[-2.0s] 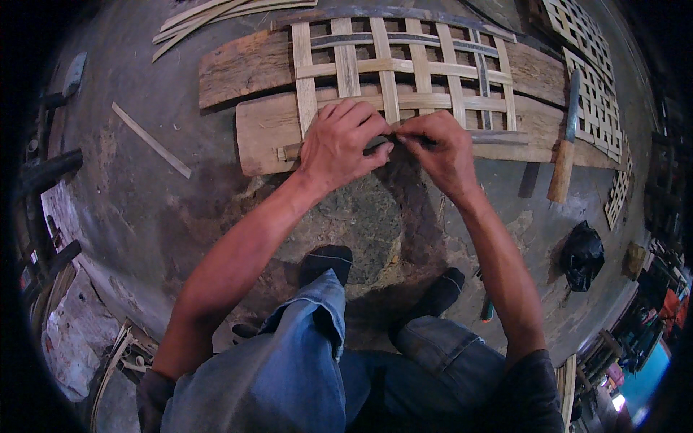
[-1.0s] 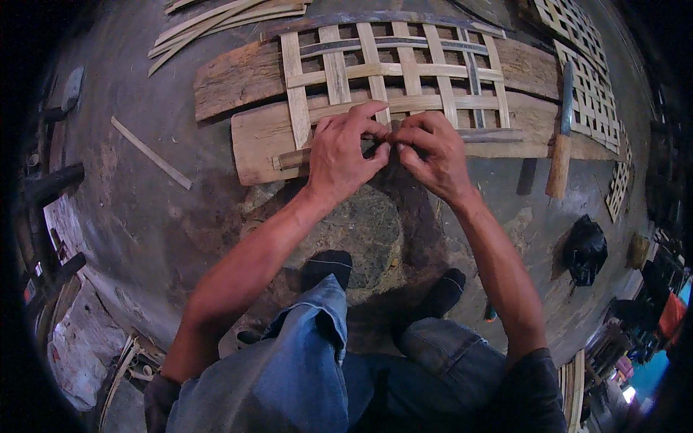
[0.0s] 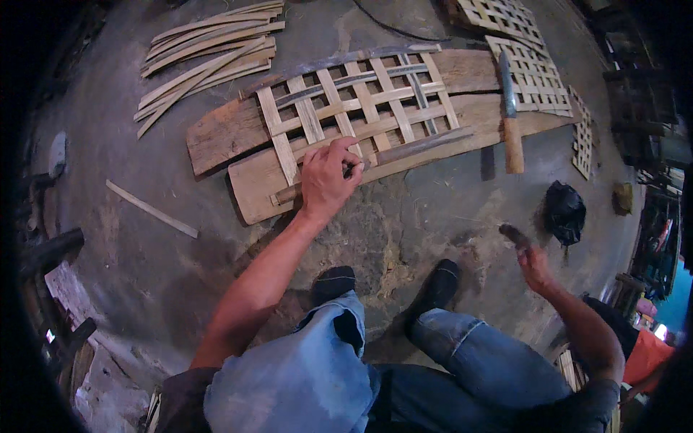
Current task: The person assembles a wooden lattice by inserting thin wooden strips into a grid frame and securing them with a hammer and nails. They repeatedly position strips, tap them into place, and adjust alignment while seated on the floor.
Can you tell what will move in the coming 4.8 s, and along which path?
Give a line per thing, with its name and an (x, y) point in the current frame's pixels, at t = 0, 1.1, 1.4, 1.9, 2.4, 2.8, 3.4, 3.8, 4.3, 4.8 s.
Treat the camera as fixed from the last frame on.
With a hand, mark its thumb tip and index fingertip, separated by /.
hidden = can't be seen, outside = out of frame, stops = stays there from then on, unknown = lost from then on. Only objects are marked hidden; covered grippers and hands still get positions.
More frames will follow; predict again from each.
claw hammer with orange and green handle: (523, 249) (414, 162) (398, 191) (394, 187) (397, 195) (400, 186) (390, 191) (401, 189) (406, 193) (401, 188)
left hand: (356, 166)/(352, 142) (368, 168)/(364, 144) (362, 169)/(360, 145) (361, 170)/(359, 143) (362, 168)/(356, 137) (346, 180)/(340, 167) (348, 183)/(342, 168) (350, 184)/(345, 170) (349, 180)/(344, 167) (341, 182)/(338, 168)
right hand: (518, 256)/(521, 249) (417, 165)/(411, 174) (393, 195)/(393, 196) (388, 189)/(391, 191) (390, 193)/(391, 195) (390, 189)/(394, 185) (387, 196)/(389, 193) (391, 190)/(395, 195) (388, 197)/(391, 197) (382, 187)/(385, 187)

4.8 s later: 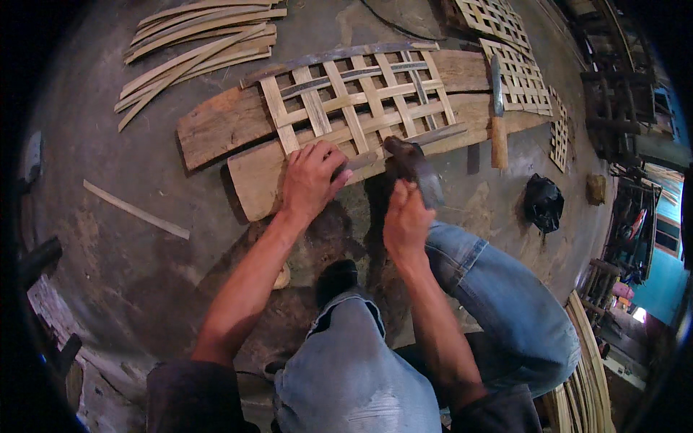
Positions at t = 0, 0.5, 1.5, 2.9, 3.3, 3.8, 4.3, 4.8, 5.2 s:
woven bamboo lattice panel with dark edge strips: (357, 104) (363, 105) (362, 104) (362, 104) (362, 104) (362, 105) (361, 103) (325, 110) (342, 105)
claw hammer with orange and green handle: (409, 182) (395, 179) (473, 246) stops
left hand: (345, 175)/(343, 161) (349, 175)/(344, 162) (298, 129)/(296, 117) (259, 138)/(253, 132) (272, 182)/(272, 172) (396, 156)/(390, 141) (394, 154)/(394, 133) (241, 136)/(225, 133) (259, 123)/(249, 123)
right hand: (390, 181)/(391, 181) (387, 179)/(394, 184) (501, 231)/(507, 223) (536, 210)/(539, 204) (564, 205)/(564, 201) (436, 128)/(435, 119) (560, 250)/(545, 246) (485, 149)/(472, 134) (436, 101)/(437, 98)

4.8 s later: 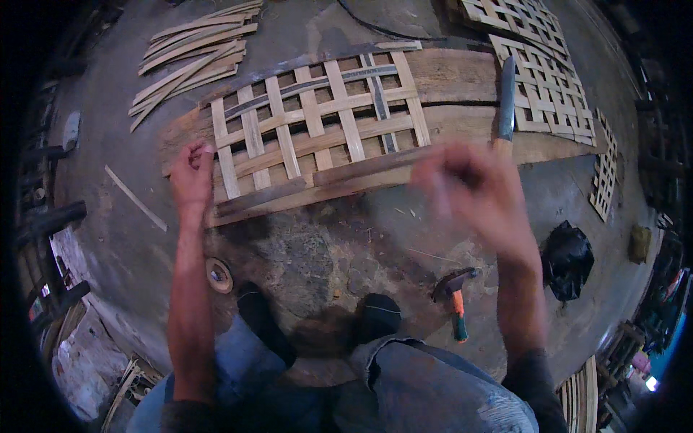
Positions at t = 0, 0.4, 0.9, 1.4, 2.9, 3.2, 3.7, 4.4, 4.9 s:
left hand: (207, 148)/(200, 143) (230, 135)/(227, 133) (204, 143)/(206, 135) (225, 133)/(224, 130) (344, 187)/(346, 169) (343, 188)/(345, 168) (346, 186)/(346, 171) (347, 188)/(349, 178) (348, 188)/(349, 179)
right hand: (422, 183)/(414, 158) (427, 115)/(436, 111) (441, 125)/(442, 121) (423, 131)/(429, 128) (445, 178)/(441, 151) (438, 176)/(438, 159) (436, 178)/(437, 161) (438, 293)/(438, 289) outside

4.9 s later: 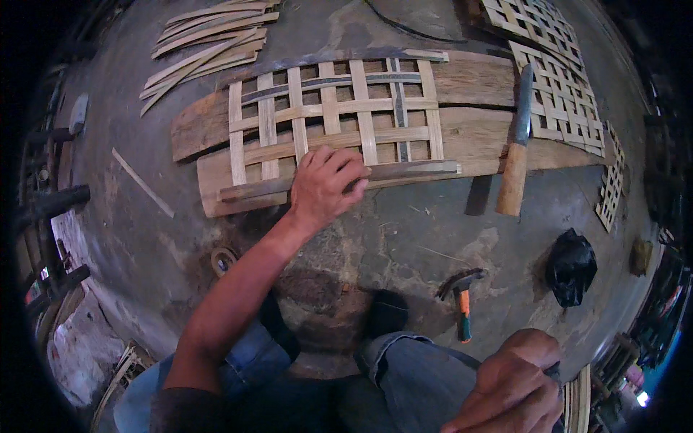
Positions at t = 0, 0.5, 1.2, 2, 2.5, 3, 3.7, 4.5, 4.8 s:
claw hammer with orange and green handle: (463, 301) (463, 301) (463, 301) (463, 301) (463, 301) (463, 301) (467, 300) (464, 303) (465, 271)
left hand: (359, 184)/(361, 175) (361, 186)/(363, 174) (363, 181)/(360, 163) (363, 181)/(360, 163) (369, 177)/(367, 152) (371, 174)/(369, 151) (372, 171)/(370, 156) (374, 173)/(369, 161) (374, 166)/(369, 153)
right hand: outside (383, 170)/(382, 162) (383, 173)/(381, 165) (388, 177)/(383, 166) (392, 177)/(386, 165) (391, 178)/(385, 167) (465, 313)/(473, 311) (459, 312)/(473, 311) (457, 302)/(467, 296)

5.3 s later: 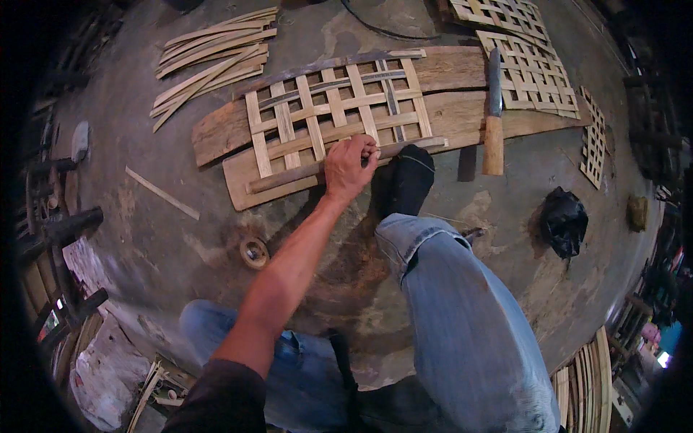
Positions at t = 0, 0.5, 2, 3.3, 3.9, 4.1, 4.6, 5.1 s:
claw hammer with orange and green handle: (472, 237) (468, 250) (408, 180) (397, 178) (397, 178) (401, 174) (416, 169) (400, 174)
left hand: (377, 153)/(372, 144) (372, 160)/(368, 151) (369, 162)/(364, 146) (344, 166)/(343, 152) stops
right hand: (469, 273)/(475, 267) (463, 277)/(473, 270) (405, 193)/(414, 188) (395, 182)/(401, 181) (392, 180)/(401, 180) (393, 180)/(401, 178) (405, 175)/(406, 182) (397, 180)/(403, 185)

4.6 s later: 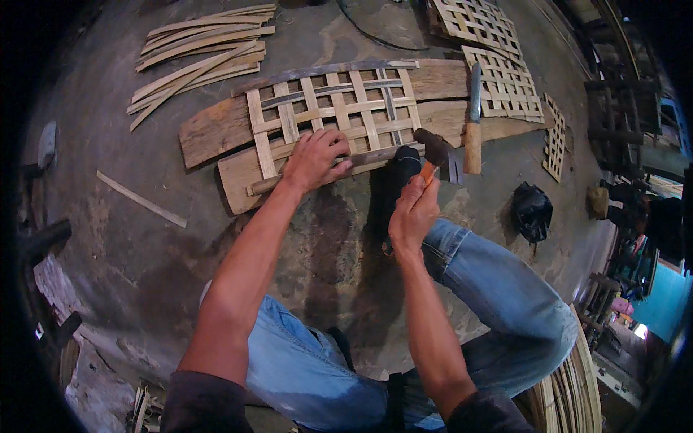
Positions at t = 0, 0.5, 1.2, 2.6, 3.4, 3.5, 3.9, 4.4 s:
woven bamboo lattice panel with dark edge strips: (335, 118) (337, 119) (333, 119) (341, 113) (322, 115) (309, 109) (333, 115) (333, 115)
claw hammer with orange and green handle: (429, 171) (411, 175) (404, 174) (538, 130) (455, 248) stops
left hand: (345, 165)/(345, 155) (348, 164)/(346, 153) (348, 164)/(346, 153) (344, 159)/(343, 146) (304, 159)/(305, 151) (290, 157)/(296, 145) (296, 142)/(299, 133) (352, 122)/(350, 115)
right hand: (416, 176)/(412, 183) (406, 180)/(408, 185) (402, 182)/(404, 182) (528, 137)/(528, 138) (479, 227)/(482, 225) (511, 216)/(511, 213) (516, 218)/(517, 215) (518, 220)/(520, 212)

